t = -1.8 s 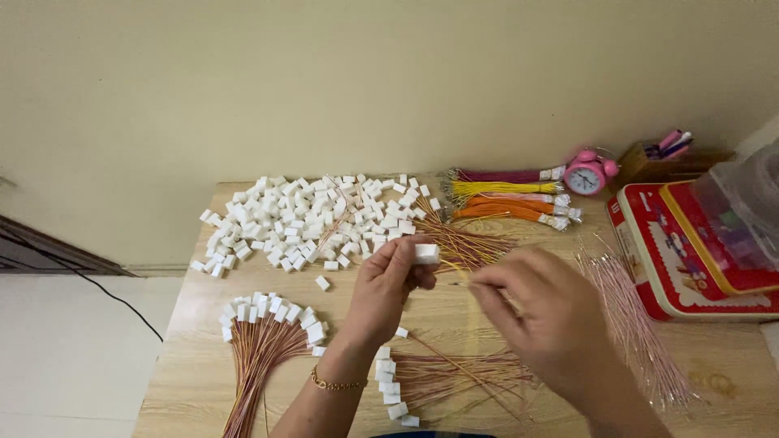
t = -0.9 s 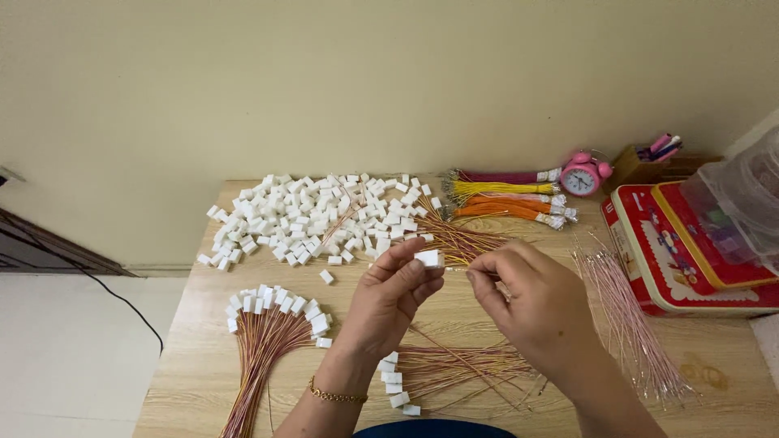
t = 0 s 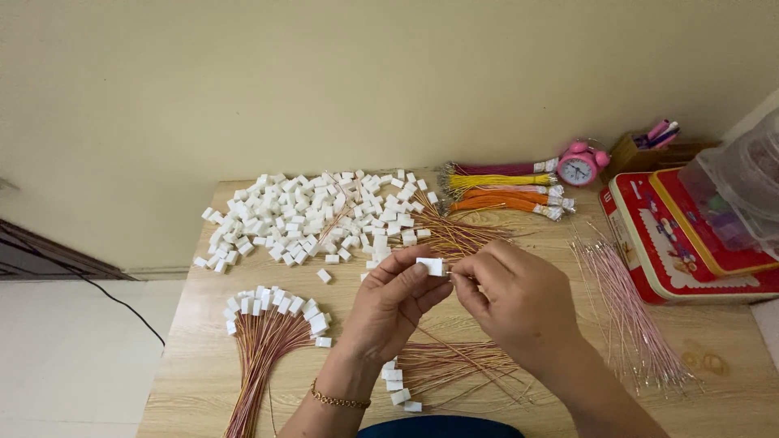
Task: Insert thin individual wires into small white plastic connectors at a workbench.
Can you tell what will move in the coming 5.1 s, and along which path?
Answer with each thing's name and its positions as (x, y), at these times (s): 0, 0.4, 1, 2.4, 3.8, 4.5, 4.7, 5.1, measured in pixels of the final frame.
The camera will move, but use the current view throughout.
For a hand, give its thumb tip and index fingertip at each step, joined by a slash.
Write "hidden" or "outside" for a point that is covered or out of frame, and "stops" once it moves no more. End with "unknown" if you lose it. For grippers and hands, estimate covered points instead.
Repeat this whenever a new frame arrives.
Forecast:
white connector with wires: (430, 265) (428, 262) (435, 267) (431, 270) (393, 345) (408, 334) stops
thin pink wire: (450, 274) (462, 273) (456, 272) (449, 277) (456, 361) hidden hidden hidden
white connector with wires: hidden hidden hidden hidden hidden hidden (418, 244) (370, 266)
left hand: (419, 267)/(427, 251) (414, 264)/(423, 247) (422, 270)/(427, 253) (422, 271)/(423, 253) (398, 347)/(394, 346) (420, 279)/(421, 266) (412, 254)/(420, 237) (372, 275)/(368, 262)
right hand: (463, 273)/(465, 274) (484, 276)/(485, 279) (474, 271)/(476, 274) (454, 277)/(455, 283) (469, 367)/(467, 365) (601, 289)/(606, 287) (590, 277)/(594, 280) (601, 271)/(601, 272)

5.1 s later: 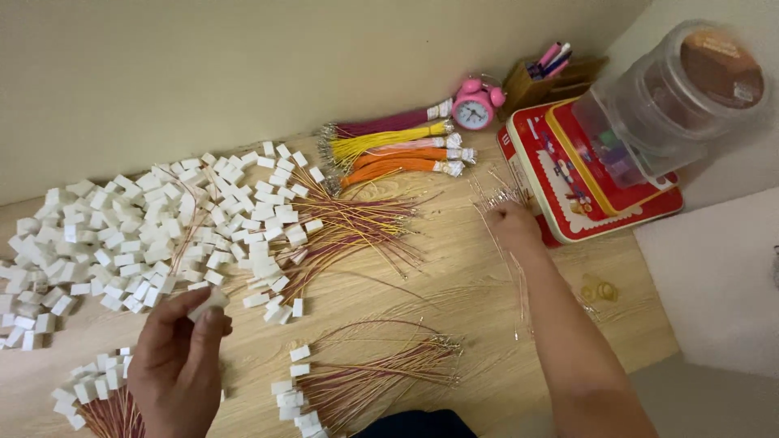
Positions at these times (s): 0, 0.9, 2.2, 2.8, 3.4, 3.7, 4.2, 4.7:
white connector with wires: (209, 304) (231, 310) (239, 358) (239, 357) (257, 372) (252, 378) (261, 380) (278, 344)
thin pink wire: (509, 262) (296, 365) (295, 357) (300, 359) (291, 366) (298, 365) (298, 377) (299, 367)
left hand: (215, 317)/(205, 299) (239, 309)/(243, 276) (208, 340)/(243, 308) (227, 350)/(247, 309) (241, 363)/(253, 328) (239, 366)/(248, 334) (245, 367)/(257, 334) (259, 340)/(271, 306)
right hand: (496, 217)/(496, 216) (323, 378)/(318, 366) (320, 365)/(317, 361) (323, 370)/(324, 365) (316, 362)/(316, 371) (314, 368)/(321, 370) (311, 387)/(318, 388) (307, 359)/(319, 372)

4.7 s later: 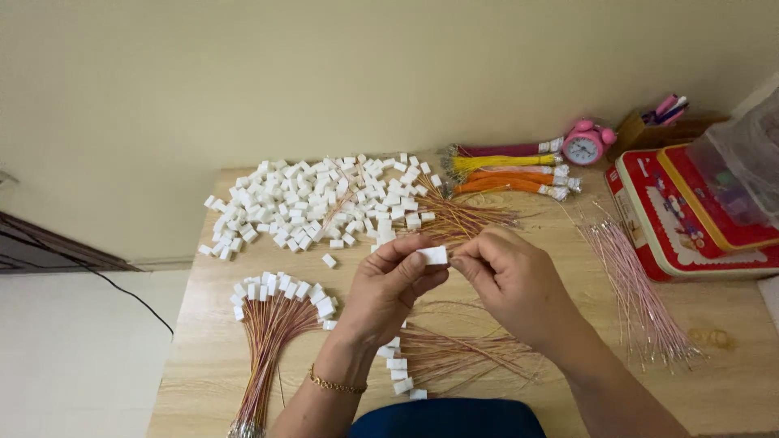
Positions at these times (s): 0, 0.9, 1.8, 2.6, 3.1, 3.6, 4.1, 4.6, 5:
white connector with wires: (433, 255) (403, 318) stops
white connector with wires: hidden hidden hidden (382, 213) (419, 214) (427, 226) (432, 228) (437, 232) (442, 234)
thin pink wire: hidden hidden (606, 285) (549, 257) (475, 219) (465, 228) (468, 238) stops
left hand: (418, 257)/(426, 242) (382, 292)/(377, 283) (396, 259)/(388, 243) (382, 224)/(381, 215) (419, 230)/(424, 204) (413, 224)/(427, 218) (418, 229)/(433, 213) (424, 233)/(438, 220) (426, 236)/(440, 219)
right hand: (458, 256)/(463, 270) (507, 311)/(508, 312) (593, 254)/(591, 252) unknown

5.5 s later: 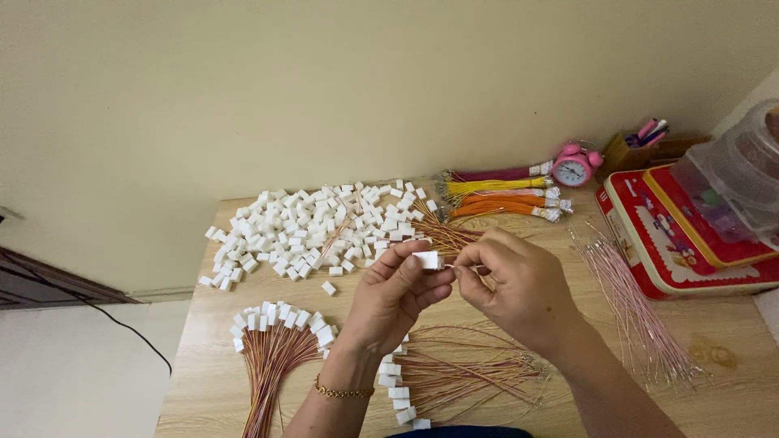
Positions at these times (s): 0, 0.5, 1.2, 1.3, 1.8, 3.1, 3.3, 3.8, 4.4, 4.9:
white connector with wires: (426, 259) (424, 261) (400, 353) (400, 353) (400, 353) hidden hidden hidden hidden hidden
white connector with wires: hidden hidden hidden hidden hidden (411, 240) (406, 251) (413, 261) (414, 263) (419, 266)
thin pink wire: hidden hidden hidden hidden hidden hidden (459, 261) (444, 271) stops
left hand: (410, 260)/(422, 245) (413, 261)/(420, 248) (408, 318)/(401, 314) (410, 298)/(403, 290) (402, 270)/(401, 260) (403, 243)/(412, 225) (394, 253)/(402, 234) (392, 260)/(406, 246) (394, 263)/(404, 250) (397, 262)/(409, 254)
right hand: (461, 264)/(464, 272) (457, 265)/(455, 246) (498, 347)/(495, 342) (523, 324)/(524, 322) (608, 288)/(610, 285) unknown

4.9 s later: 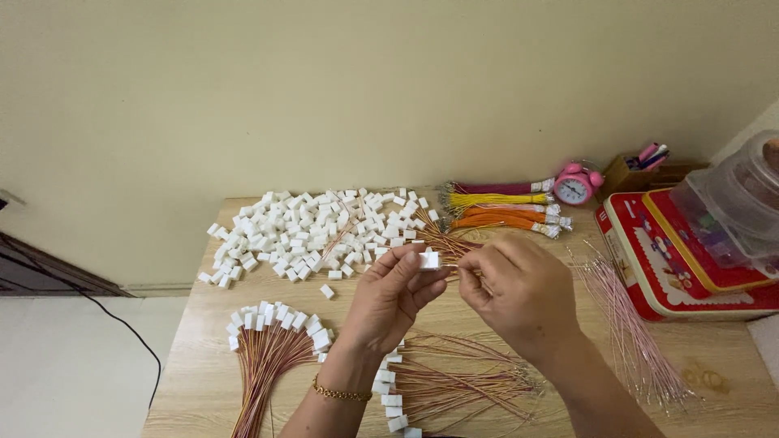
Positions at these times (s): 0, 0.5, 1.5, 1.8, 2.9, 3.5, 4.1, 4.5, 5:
white connector with wires: (428, 259) (428, 263) (384, 313) (388, 328) (388, 328) (388, 328) (388, 328) (388, 328) hidden
thin pink wire: (454, 266) (456, 269) (454, 319) hidden hidden hidden hidden hidden hidden
white connector with wires: hidden hidden hidden hidden hidden (413, 215) (371, 301) (391, 298) (403, 266)
thin pink wire: hidden hidden hidden hidden hidden hidden hidden (577, 276) (539, 278)
left hand: (408, 254)/(420, 247) (413, 255)/(423, 248) (388, 318)/(385, 313) (377, 319)/(377, 319) (416, 228)/(422, 215) (410, 227)/(415, 210) (356, 308)/(362, 294) (377, 301)/(383, 290) (398, 272)/(404, 254)
right hand: (471, 262)/(472, 268) (471, 266)/(472, 271) (470, 326)/(468, 328) (474, 347)/(474, 343) (560, 310)/(560, 306) (575, 293)/(579, 289) (572, 269)/(575, 272) (571, 262)/(574, 269) (609, 235)/(614, 231)

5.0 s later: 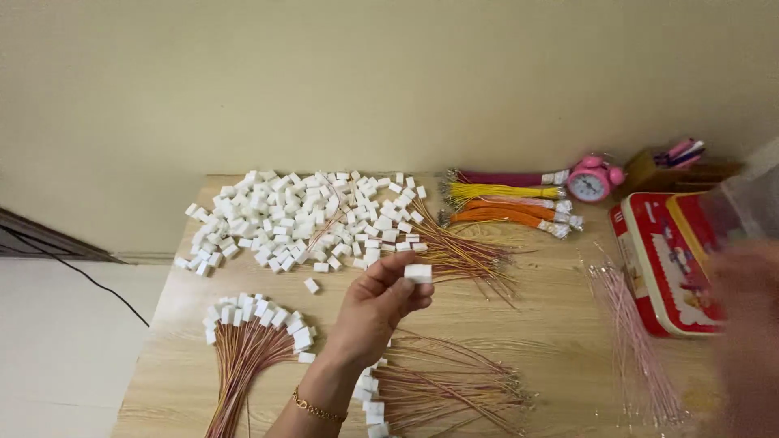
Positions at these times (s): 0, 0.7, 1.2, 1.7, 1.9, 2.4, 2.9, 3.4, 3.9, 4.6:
white connector with wires: (417, 274) (420, 291) (424, 293) (426, 295) (428, 295) (427, 295) (423, 305) (421, 307) (430, 306) (375, 354)
thin pink wire: (569, 289) (449, 317) (449, 316) (451, 316) (451, 318) (449, 319) (446, 325) (444, 328) (468, 325) (436, 351)
left hand: (411, 281)/(418, 260) (399, 293)/(411, 276) (405, 299)/(418, 281) (408, 301)/(423, 282) (409, 301)/(424, 282) (410, 305)/(422, 285) (413, 318)/(422, 296) (410, 315)/(421, 294) (416, 315)/(427, 295) (375, 361)/(379, 350)
right hand: (687, 274)/(695, 271) (465, 323)/(467, 320) (464, 325)/(465, 321) (468, 321)/(467, 321) (468, 319)/(467, 319) (466, 317)/(467, 326) (456, 329)/(460, 328) (446, 337)/(447, 330) (455, 332)/(463, 336) (457, 361)/(453, 360)

